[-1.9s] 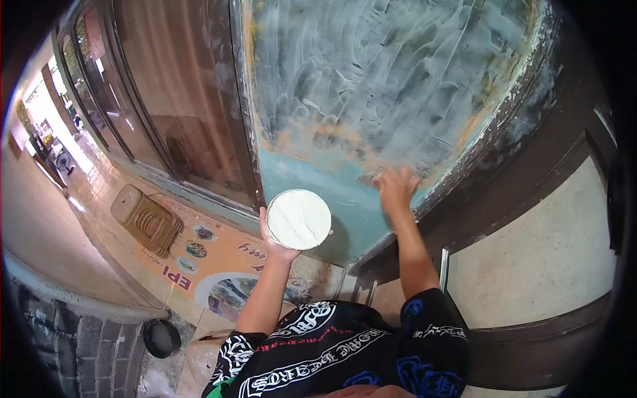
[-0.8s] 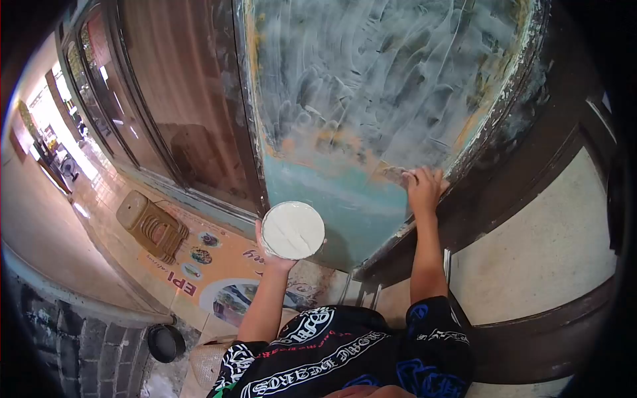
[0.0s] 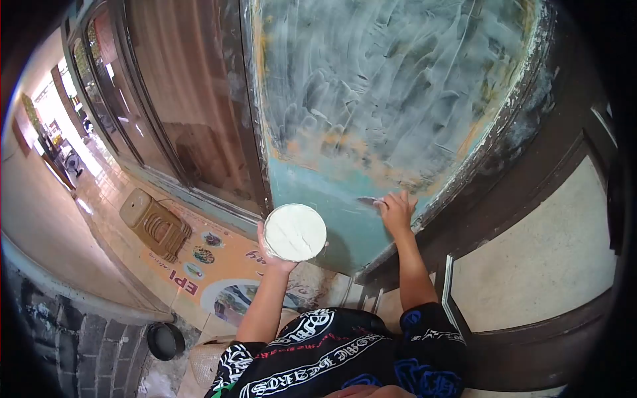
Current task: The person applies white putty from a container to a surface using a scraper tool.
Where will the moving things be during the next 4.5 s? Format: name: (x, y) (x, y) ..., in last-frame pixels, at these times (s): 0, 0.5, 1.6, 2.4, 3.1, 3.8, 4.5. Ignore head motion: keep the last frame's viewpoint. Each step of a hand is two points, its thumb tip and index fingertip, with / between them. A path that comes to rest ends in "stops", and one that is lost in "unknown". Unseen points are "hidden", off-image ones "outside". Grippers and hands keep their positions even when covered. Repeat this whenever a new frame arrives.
round container of white putty: (296, 233) (299, 232) (312, 224) (329, 221) (314, 217) (307, 219) (303, 221)
flat putty-stained scraper: (370, 202) (366, 202) (325, 213) (400, 190) (385, 204) (403, 188) (378, 213)
left hand: (259, 221)/(294, 206) (261, 223)/(294, 206) (283, 202)/(318, 196) (300, 199)/(333, 197) (284, 199)/(317, 194) (275, 201)/(309, 195) (270, 205)/(304, 197)
right hand: (378, 202)/(383, 203) (384, 194)/(384, 196) (334, 198)/(338, 201) (411, 190)/(412, 186) (397, 202)/(399, 200) (413, 188)/(417, 188) (389, 211)/(393, 211)

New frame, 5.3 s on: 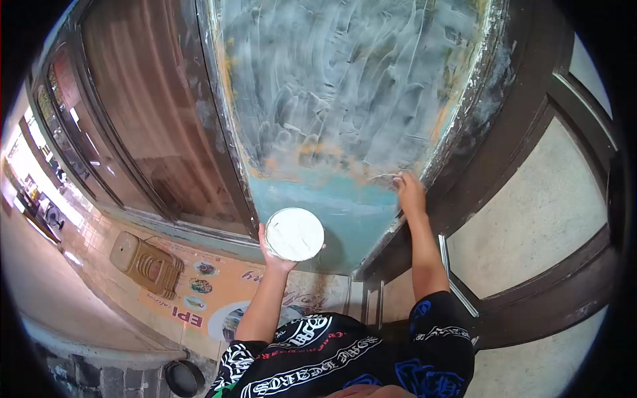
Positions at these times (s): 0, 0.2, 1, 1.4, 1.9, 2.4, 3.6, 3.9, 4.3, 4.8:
round container of white putty: (295, 234) (290, 234) (297, 246) (298, 249) (305, 254) (287, 246) (297, 241) (304, 234) (307, 223) (300, 221)
flat putty-stained scraper: (386, 181) (374, 207) (321, 235) (317, 228) (313, 212) (308, 219) (324, 211) (336, 205) (344, 200) (335, 203)
left hand: (259, 223)/(292, 210) (255, 225)/(288, 210) (263, 231)/(296, 219) (264, 236)/(295, 222) (270, 242)/(299, 230) (249, 240)/(277, 220) (259, 237)/(284, 218) (267, 227)/(300, 209) (269, 211)/(305, 197) (264, 207)/(299, 195)
right hand: (396, 181)/(398, 179) (387, 198)/(388, 197) (329, 217)/(325, 217) (326, 212)/(321, 212) (325, 203)/(320, 205) (321, 207)/(314, 209) (335, 203)/(330, 206) (347, 201)/(341, 202) (356, 197)/(349, 196) (350, 195)/(344, 193)

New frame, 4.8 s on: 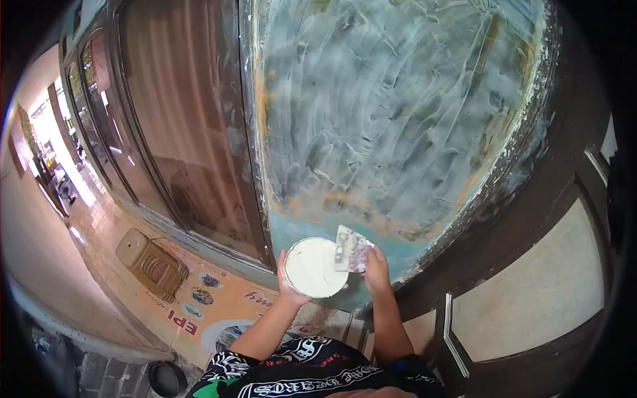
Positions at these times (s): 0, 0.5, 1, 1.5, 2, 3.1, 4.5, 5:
round container of white putty: (316, 268) (307, 256) (299, 253) (301, 254) (318, 263) (269, 245) (254, 207) (247, 211)
flat putty-stained scraper: (351, 251) (369, 223) (323, 242) (317, 242) (324, 246) (270, 225) (267, 119) (281, 120)
left hand: (282, 249)/(318, 242) (270, 236)/(310, 227) (265, 231)/(306, 219) (265, 232)/(310, 220) (281, 238)/(323, 227) (236, 216)/(274, 209) (225, 189)/(261, 181) (217, 195)/(250, 183)
right hand: (368, 246)/(362, 242) (387, 218)/(380, 216) (332, 219)/(325, 214) (319, 216)/(311, 213) (315, 226)/(303, 220) (256, 207)/(264, 207) (261, 109)/(274, 103) (277, 104)/(288, 97)

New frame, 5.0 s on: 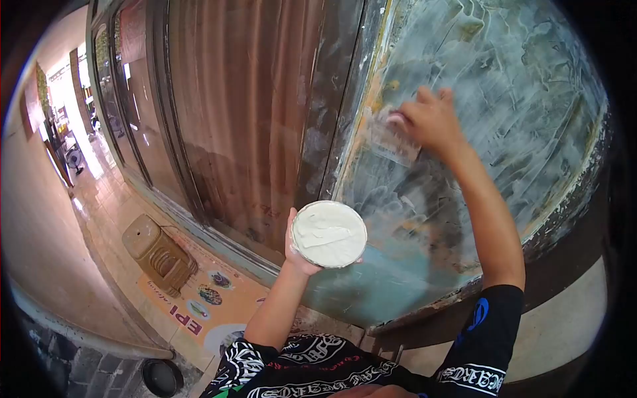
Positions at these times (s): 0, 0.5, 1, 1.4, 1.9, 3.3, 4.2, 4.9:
round container of white putty: (329, 234) (314, 238) (311, 242) (309, 244) (305, 248) (312, 251) stops
flat putty-stained scraper: (393, 138) (397, 135) (395, 155) (368, 194) (373, 181) (439, 124) (405, 204) (400, 190)
left hand: (291, 208)/(338, 202) (277, 214)/(323, 208) (273, 217)/(320, 211) (271, 222)/(316, 214) (267, 225)/(314, 217) (273, 227)/(320, 221) (272, 227)/(314, 219) (275, 228)/(321, 222)
right hand: (393, 119)/(406, 116) (397, 115)/(409, 112) (391, 141)/(405, 137) (370, 193)/(382, 186) (378, 166)/(392, 162) (452, 105)/(462, 107) (413, 195)/(424, 195) (408, 180)/(418, 182)

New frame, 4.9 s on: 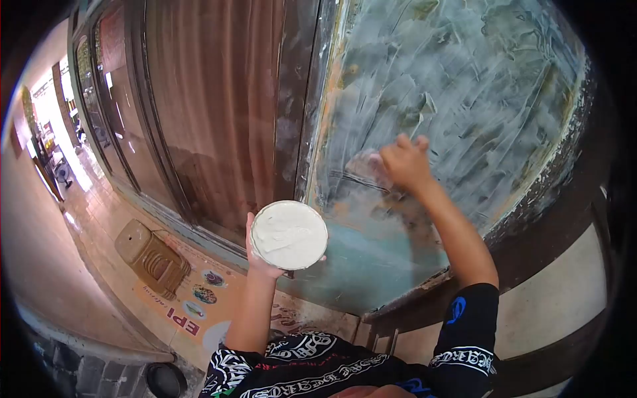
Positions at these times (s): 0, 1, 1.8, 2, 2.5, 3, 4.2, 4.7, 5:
round container of white putty: (289, 235) (283, 238) (283, 237) (276, 241) (270, 239) (270, 238) (285, 238) (292, 237) (296, 237)
flat putty-stained scraper: (370, 169) (379, 163) (359, 157) (378, 109) (366, 121) (355, 155) (426, 123) (436, 126) (414, 167)
left hand: (250, 213)/(293, 205) (242, 219)/(285, 208) (242, 217)/(284, 206) (235, 222)/(277, 209) (226, 223)/(267, 207) (231, 221)/(271, 207) (246, 216)/(289, 207) (252, 216)/(295, 207) (258, 216)/(300, 207)
right hand: (378, 159)/(388, 160) (391, 152)/(400, 154) (367, 146)/(381, 149) (390, 104)/(402, 114) (377, 112)/(387, 116) (365, 144)/(376, 147) (448, 117)/(454, 125) (449, 121)/(458, 128) (429, 155)/(434, 159)

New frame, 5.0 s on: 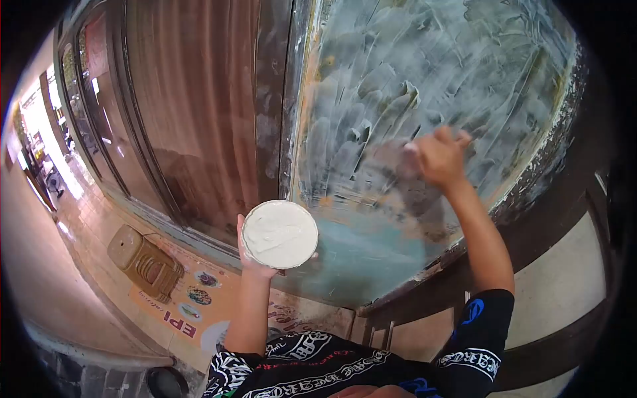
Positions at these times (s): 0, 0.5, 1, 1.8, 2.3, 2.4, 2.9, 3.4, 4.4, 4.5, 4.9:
round container of white putty: (280, 235) (288, 227) (297, 218) (287, 219) (277, 218) (279, 217) (276, 216) (271, 220) (282, 219) (283, 218) (295, 217)
flat putty-stained scraper: (397, 158) (418, 139) (437, 77) (361, 185) (374, 160) (361, 179) (355, 186) (370, 149) (429, 70) (395, 123) (442, 76)
right hand: (412, 145)/(418, 149) (435, 133)/(438, 137) (450, 83)/(457, 89) (371, 176)/(384, 175) (389, 153)/(400, 158) (377, 167)/(389, 170) (369, 175)/(379, 178) (381, 142)/(391, 146) (447, 70)/(450, 78) (412, 118)/(417, 120) (468, 69)/(474, 78)

